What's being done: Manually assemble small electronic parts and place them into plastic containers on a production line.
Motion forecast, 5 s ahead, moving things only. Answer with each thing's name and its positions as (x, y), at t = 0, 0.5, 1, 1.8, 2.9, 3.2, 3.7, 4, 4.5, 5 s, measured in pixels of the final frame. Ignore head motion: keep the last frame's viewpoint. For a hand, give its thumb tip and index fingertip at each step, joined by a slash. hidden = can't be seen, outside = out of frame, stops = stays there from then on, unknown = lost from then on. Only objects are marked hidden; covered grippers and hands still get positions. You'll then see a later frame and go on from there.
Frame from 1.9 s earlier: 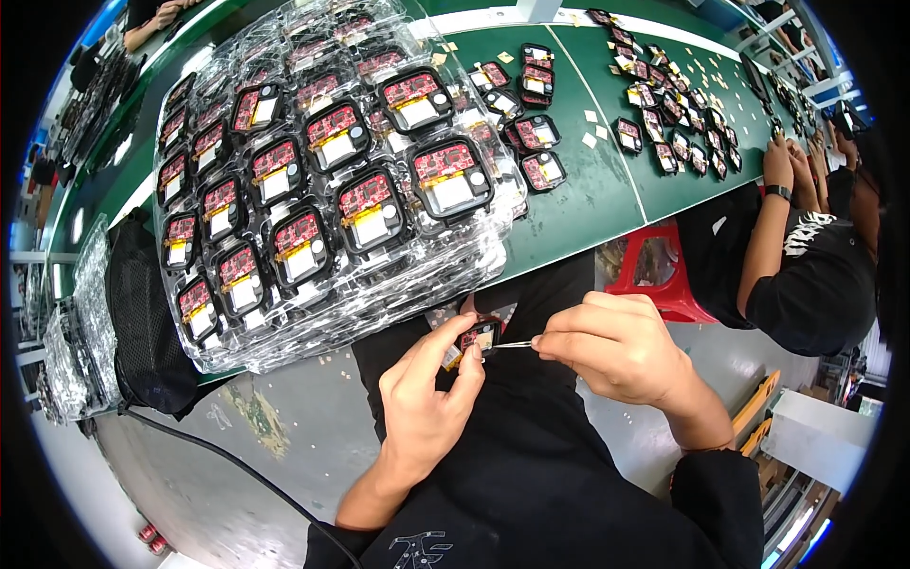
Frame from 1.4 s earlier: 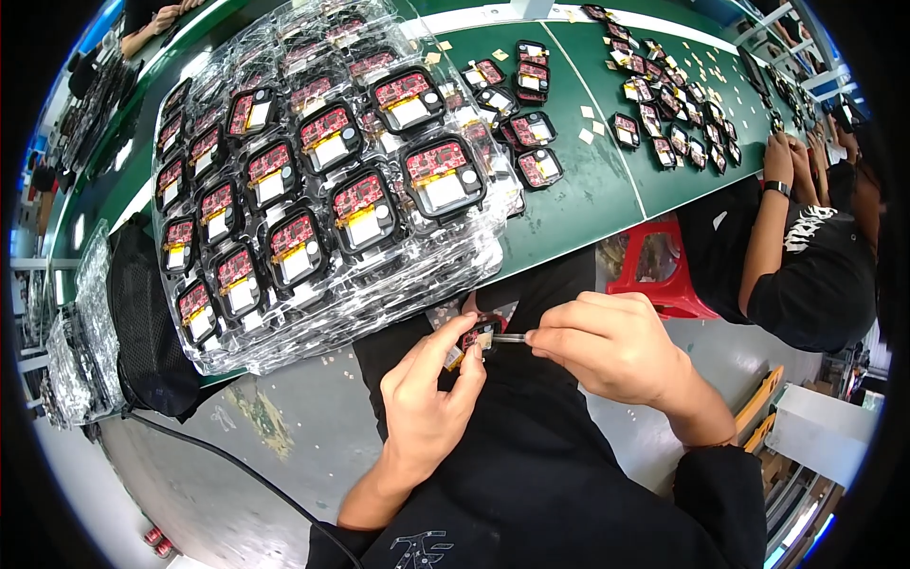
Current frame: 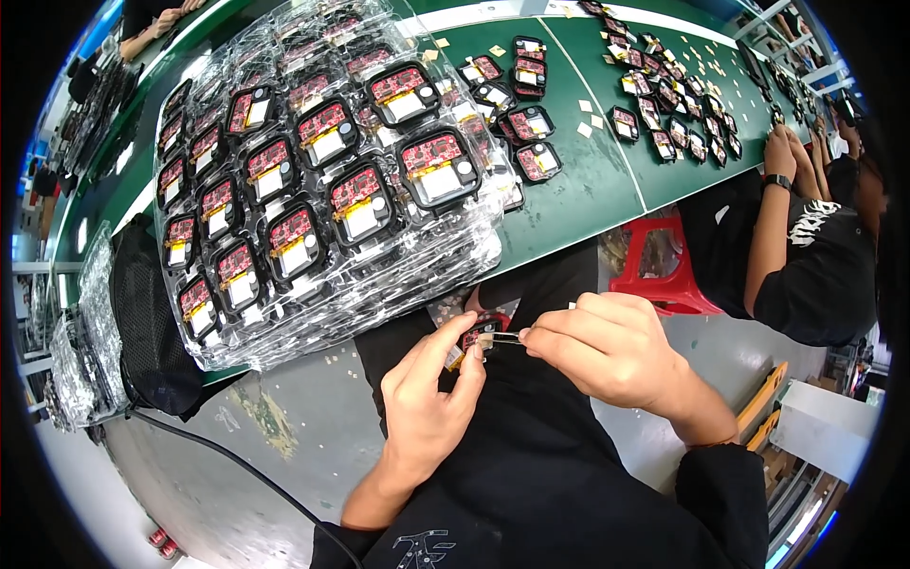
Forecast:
black watch case with red circuit board and battery: (473, 339) (481, 359) (485, 357) (475, 342) (474, 341) stops
left hand: (474, 346)/(467, 311) (487, 366)/(486, 331) (492, 364)/(488, 329) (482, 352)/(462, 330) stops
right hand: (548, 352)/(537, 334) (546, 350)/(532, 330) (554, 352)/(542, 338) (551, 359)/(540, 339) (557, 367)/(548, 347) (549, 363)/(541, 344) (537, 365)/(544, 352) (538, 360)/(544, 348) (537, 368)/(543, 352) (528, 362)/(533, 347)

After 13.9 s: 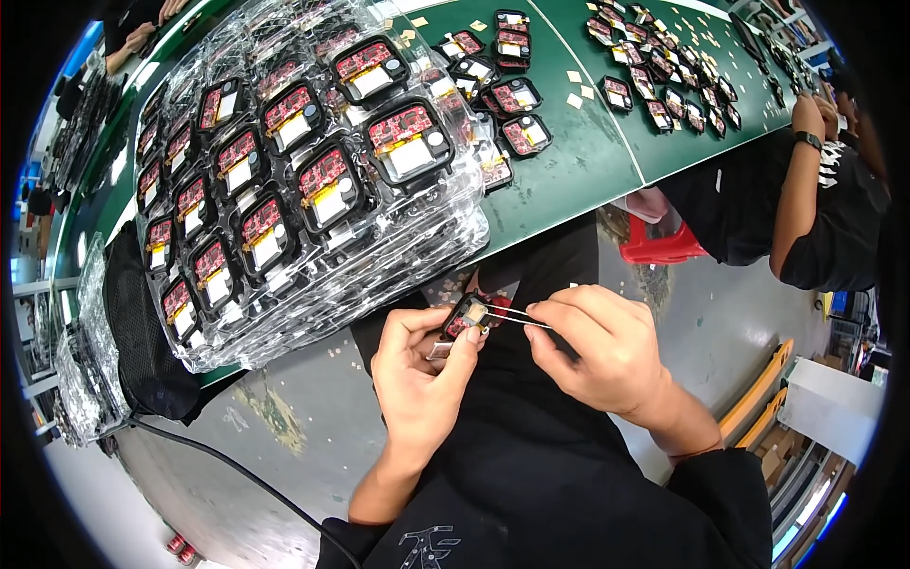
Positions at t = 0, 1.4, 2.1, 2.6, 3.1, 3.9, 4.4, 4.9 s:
metal tweezers: (528, 319) (524, 339) (523, 335) (528, 337) (537, 333) (531, 335) (526, 321) (530, 301)
black watch case with red circuit board and battery: (466, 319) (459, 321) (476, 339) (476, 332) (470, 324) (479, 323) (475, 323) (492, 326)
left hand: (472, 329)/(447, 311) (461, 331)/(438, 313) (481, 355)/(474, 302) (471, 348)/(466, 295) (475, 338)/(466, 303) (485, 343)/(468, 305) (483, 345)/(466, 305) (484, 346)/(481, 310)
right hand: (533, 328)/(538, 311) (541, 341)/(541, 328) (502, 353)/(508, 323) (504, 357)/(493, 339) (519, 341)/(511, 317) (511, 338)/(500, 317) (500, 329)/(493, 306) (498, 330)/(496, 312)

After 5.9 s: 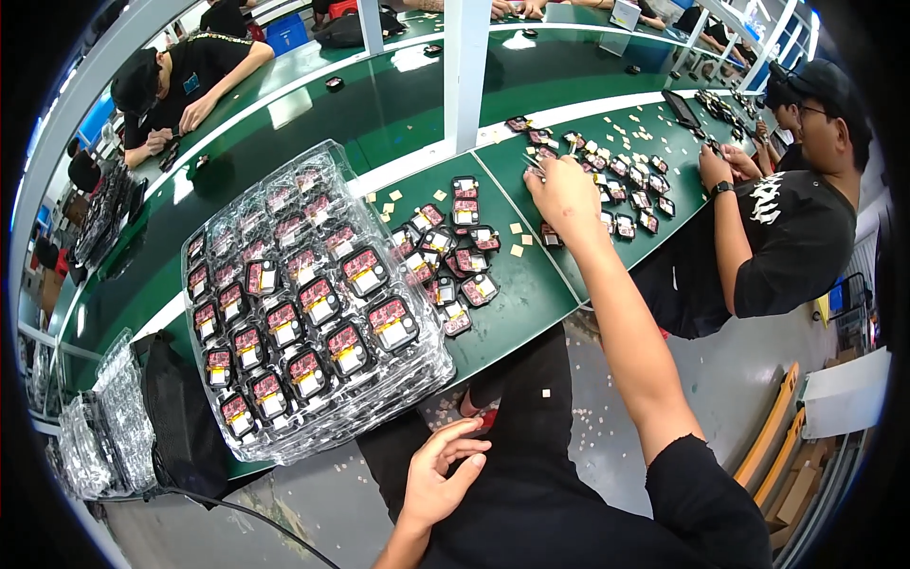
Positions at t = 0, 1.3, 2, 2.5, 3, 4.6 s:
metal tweezers: (536, 165) (478, 407) (474, 434) (481, 430) (472, 418) (477, 419)
black watch case with red circuit board and battery: hidden (433, 430) (446, 440) (450, 442) (451, 436) (448, 423)
left hand: (479, 459)/(472, 423) (442, 434)/(432, 409) (443, 442)/(440, 426) (447, 447)/(447, 424) (457, 438)/(440, 413) (448, 436)/(439, 433)
right hand: (532, 176)/(545, 175) (469, 422)/(454, 420) (489, 443)/(484, 426) (490, 433)/(489, 420) (466, 436)/(461, 423) (488, 426)/(489, 409)

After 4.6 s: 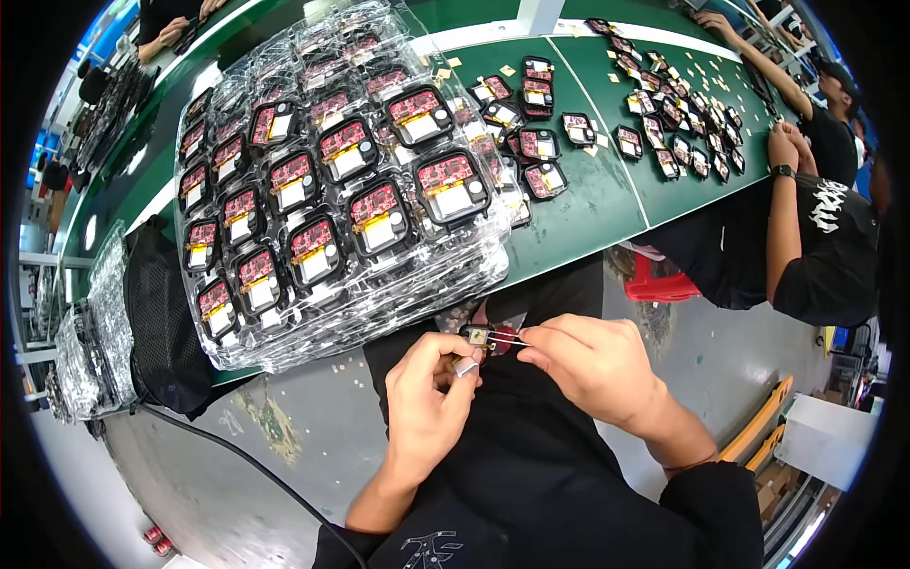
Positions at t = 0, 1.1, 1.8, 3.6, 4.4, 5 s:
metal tweezers: (518, 340) (516, 343) (526, 330) (529, 323) (527, 356) (523, 349)
left hand: (476, 355)/(466, 350) (475, 359)/(461, 355) (478, 360)/(455, 326) (472, 361)/(477, 329) (487, 366)/(481, 322) (483, 360)/(476, 318)
right hand: (529, 351)/(535, 330) (527, 354)/(534, 336) (547, 343)/(531, 320) (503, 355)/(498, 340) stops

